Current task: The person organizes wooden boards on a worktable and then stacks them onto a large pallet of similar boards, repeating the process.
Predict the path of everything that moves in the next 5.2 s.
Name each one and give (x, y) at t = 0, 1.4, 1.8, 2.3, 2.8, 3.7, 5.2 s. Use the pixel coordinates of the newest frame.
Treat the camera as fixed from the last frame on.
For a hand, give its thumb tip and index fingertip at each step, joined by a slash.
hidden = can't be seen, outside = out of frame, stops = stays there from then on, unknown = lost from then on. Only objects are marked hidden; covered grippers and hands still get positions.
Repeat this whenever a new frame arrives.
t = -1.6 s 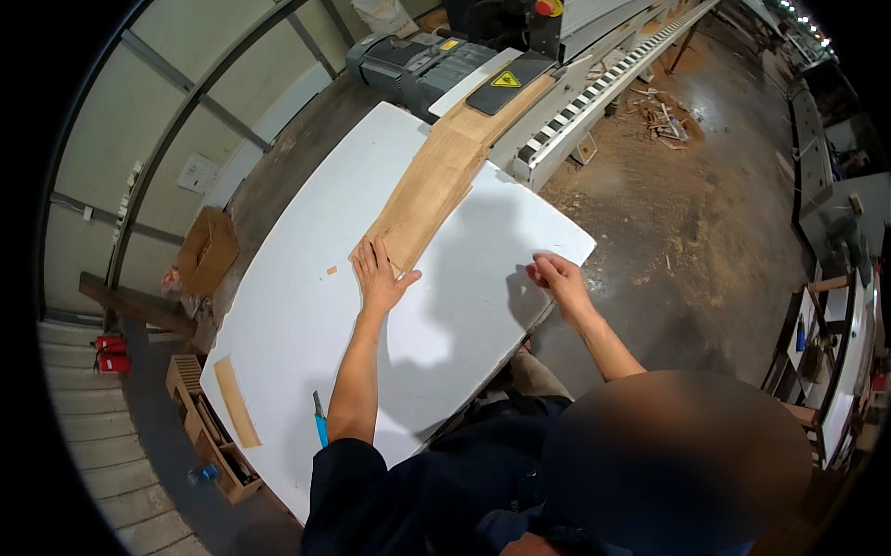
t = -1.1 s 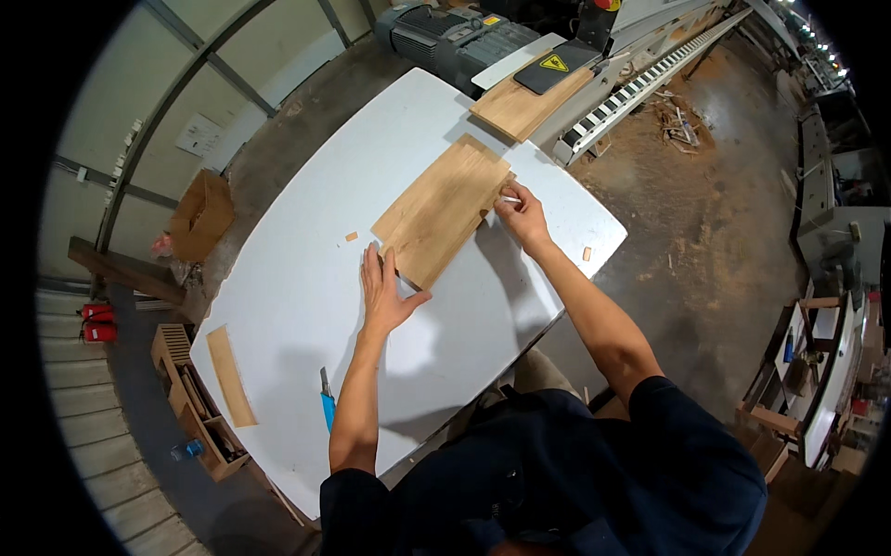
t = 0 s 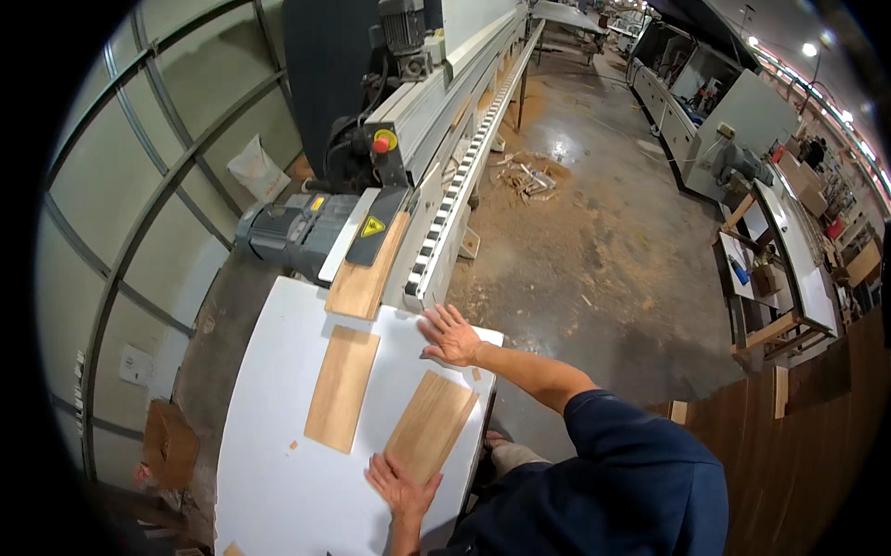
stack of light wooden boards: (429, 425) (428, 432) (427, 435) (427, 435) (428, 433) (421, 438) (412, 432)
light wooden board: (343, 388) (429, 428) (427, 434) (427, 434) hidden hidden hidden
light wooden board: (363, 278) (363, 278) (352, 293) (372, 390) (424, 431) (418, 438) hidden
light wooden board: hidden hidden hidden (368, 276) (368, 276) (368, 273) (422, 431)
left hand: (439, 478)/(388, 454) (453, 470)/(408, 437) (395, 368)/(338, 335) (394, 428)/(346, 391) (448, 462)/(406, 428) (361, 331)/(325, 291) (431, 479)/(380, 445)
right hand: (425, 352)/(423, 323) (427, 350)/(420, 326) (450, 346)/(455, 323) (449, 348)/(454, 322) (407, 368)/(404, 339) (443, 345)/(456, 324) (418, 389)/(416, 356)

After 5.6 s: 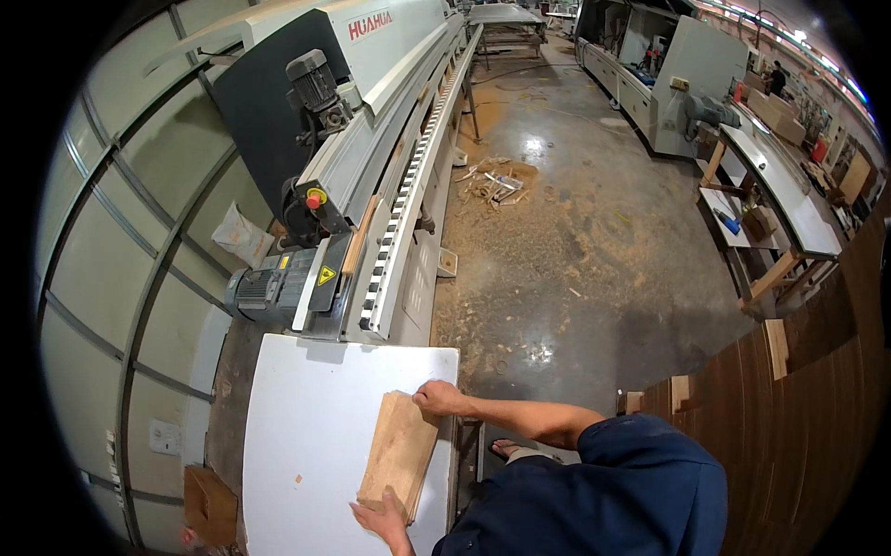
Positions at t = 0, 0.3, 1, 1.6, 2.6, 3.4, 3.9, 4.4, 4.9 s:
light wooden board: (359, 239) (359, 239) (359, 239) (359, 239) (357, 442) (354, 475) (376, 475) hidden hidden
left hand: (391, 494)/(356, 497) (383, 500)/(372, 493) (378, 481)/(345, 478) (373, 444)/(332, 439) (393, 507)/(344, 476) (420, 504)/(365, 479) (388, 500)/(380, 495) (378, 514)/(355, 510) (380, 512)/(362, 506)
right hand: (412, 398)/(422, 399) (411, 403)/(422, 406) (381, 434)/(376, 403) (415, 384)/(417, 357) (401, 380)/(399, 360) (412, 376)/(414, 362) (401, 420)/(417, 410) (418, 440)/(396, 404) (427, 437)/(402, 400)

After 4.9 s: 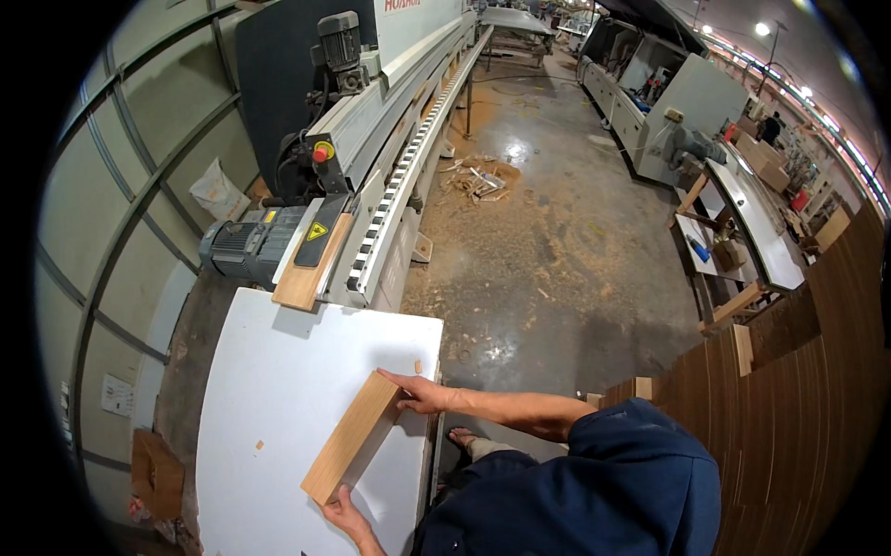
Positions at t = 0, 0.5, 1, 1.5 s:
stack of light wooden boards: (355, 436) (351, 440) (455, 457) outside
left hand: (344, 491)/(323, 483) (340, 498)/(322, 486) (392, 485)/(387, 466) (642, 545)/(654, 527)
right hand: (399, 411)/(377, 370) (397, 412)/(377, 375) (526, 486)/(537, 449) unknown

